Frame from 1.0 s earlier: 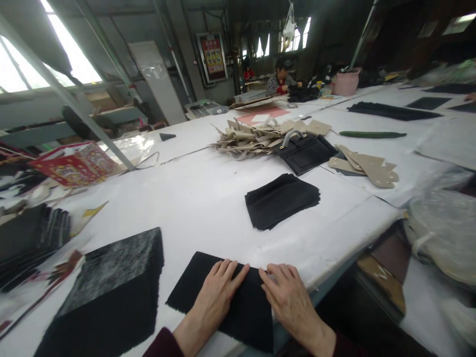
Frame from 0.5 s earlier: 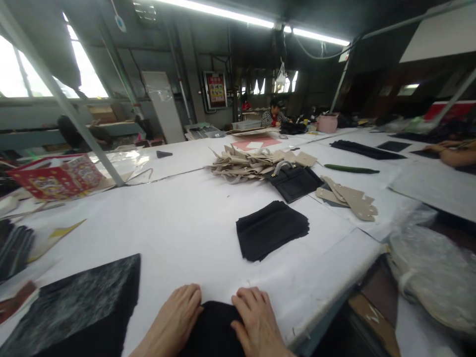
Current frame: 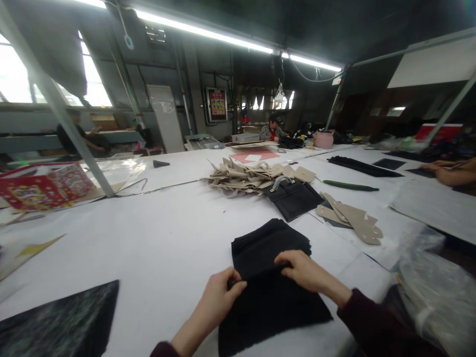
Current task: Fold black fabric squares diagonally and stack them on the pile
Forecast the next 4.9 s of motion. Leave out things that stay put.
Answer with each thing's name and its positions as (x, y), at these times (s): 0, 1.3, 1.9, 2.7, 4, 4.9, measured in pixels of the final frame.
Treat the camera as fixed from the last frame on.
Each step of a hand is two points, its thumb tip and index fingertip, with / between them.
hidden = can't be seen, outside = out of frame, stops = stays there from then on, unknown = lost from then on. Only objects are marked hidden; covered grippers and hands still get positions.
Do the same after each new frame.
black fabric piece: (271, 305) (263, 252) stops
left hand: (241, 284)/(239, 287) outside outside outside unknown
right hand: (287, 273)/(276, 265) (211, 285)/(212, 278) outside outside outside outside

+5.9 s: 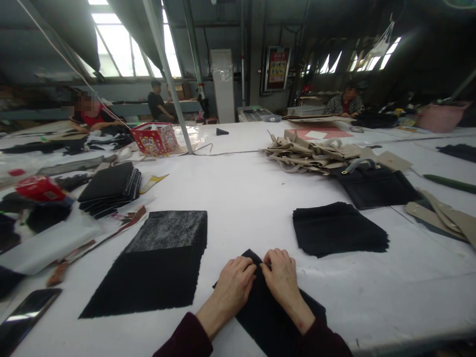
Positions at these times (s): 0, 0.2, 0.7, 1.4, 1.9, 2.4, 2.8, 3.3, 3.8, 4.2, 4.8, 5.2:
black fabric piece: (266, 307) (266, 305) (265, 302) (261, 297) (260, 297) (260, 298) (261, 298) (260, 299) (265, 299) (263, 292) (264, 302) (267, 300)
left hand: (253, 277)/(259, 273) (252, 273)/(258, 272) (251, 269)/(257, 258) (248, 268)/(256, 255) (247, 268)/(257, 254) (246, 269)/(256, 253) (245, 268)/(256, 254) (247, 266)/(248, 249) (248, 262)/(254, 250) (244, 256)/(256, 244) (248, 261)/(263, 249) (255, 267)/(268, 255)
right hand: (267, 263)/(266, 265) (267, 262)/(264, 257) (265, 268)/(256, 261) (264, 269)/(255, 260) (263, 269)/(254, 261) (264, 270)/(254, 261) (263, 270)/(254, 261) (263, 269)/(254, 262) (262, 262)/(254, 254) (268, 256)/(260, 252) (277, 267)/(269, 259) (282, 273)/(273, 263)

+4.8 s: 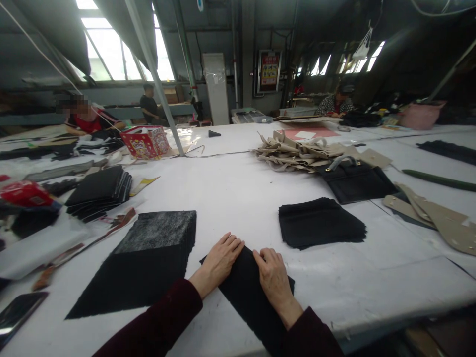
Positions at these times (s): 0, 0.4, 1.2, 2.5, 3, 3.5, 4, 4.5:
black fabric piece: (247, 293) (250, 291) (251, 290) (253, 292) (253, 292) (253, 291) (252, 288) (268, 275)
left hand: (233, 256)/(247, 244) (239, 261)/(252, 249) (246, 267)/(263, 256) (264, 281)/(283, 272) (265, 284)/(291, 278) (263, 284)/(291, 278) (241, 248)/(244, 241) (264, 260)/(271, 256)
right hand: (260, 260)/(253, 253) (265, 265)/(257, 257) (273, 273)/(266, 265) (291, 289)/(283, 280) (299, 295)/(290, 289) (304, 301)/(292, 281) (296, 285)/(288, 282) (300, 284)/(294, 262)

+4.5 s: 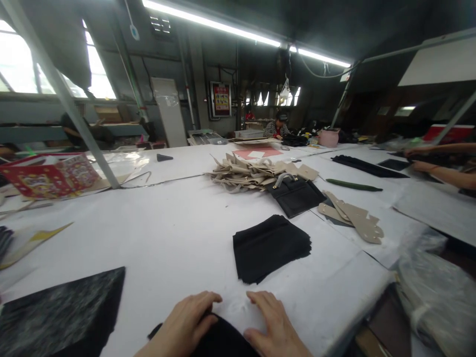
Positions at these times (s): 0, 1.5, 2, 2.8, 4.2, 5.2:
black fabric piece: (216, 342) (268, 244) stops
left hand: (211, 319)/(221, 309) outside outside unknown
right hand: (255, 336)/(248, 306) (216, 274)/(218, 258) outside outside (208, 317)/(207, 317) (199, 325)/(190, 315)

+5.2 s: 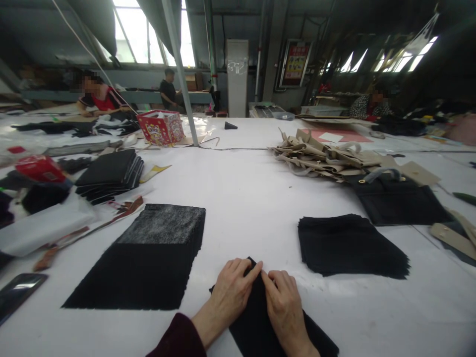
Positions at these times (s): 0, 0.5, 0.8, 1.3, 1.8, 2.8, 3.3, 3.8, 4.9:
left hand: (250, 278)/(263, 264) (248, 276)/(262, 263) (248, 277)/(261, 263) (248, 274)/(258, 258) (247, 276)/(261, 265) (239, 263)/(244, 248) (241, 263)/(250, 252) (239, 268)/(257, 258) (251, 283)/(273, 275)
right hand: (269, 284)/(260, 272) (269, 284)/(258, 270) (268, 283)/(258, 270) (268, 284)/(258, 272) (270, 284)/(258, 271) (269, 284)/(258, 272) (258, 266)/(252, 256) (269, 276)/(260, 268) (287, 300)/(278, 287)

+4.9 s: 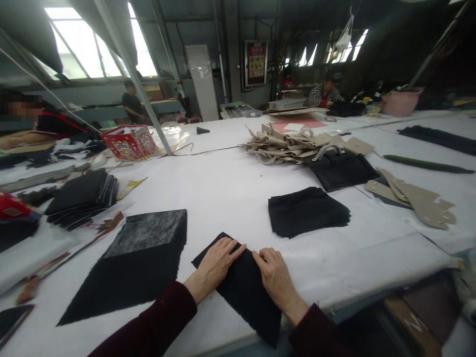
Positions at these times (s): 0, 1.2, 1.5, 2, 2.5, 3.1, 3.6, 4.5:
black fabric piece: (242, 283) (243, 284) (244, 283) (243, 282) (243, 282) (243, 283) (245, 281) (303, 217)
left hand: (230, 256)/(247, 246) (245, 268)/(263, 257) (250, 270)/(267, 261) (253, 272)/(273, 264) (256, 277)/(278, 268) (254, 277)/(278, 267) (238, 248)/(240, 252) (290, 205)/(286, 203)
right hand: (259, 261)/(252, 254) (273, 272)/(266, 262) (277, 276)/(269, 266) (280, 279)/(273, 267) (285, 283)/(279, 269) (289, 285)/(281, 269) (275, 271)/(272, 261) (315, 194)/(308, 194)

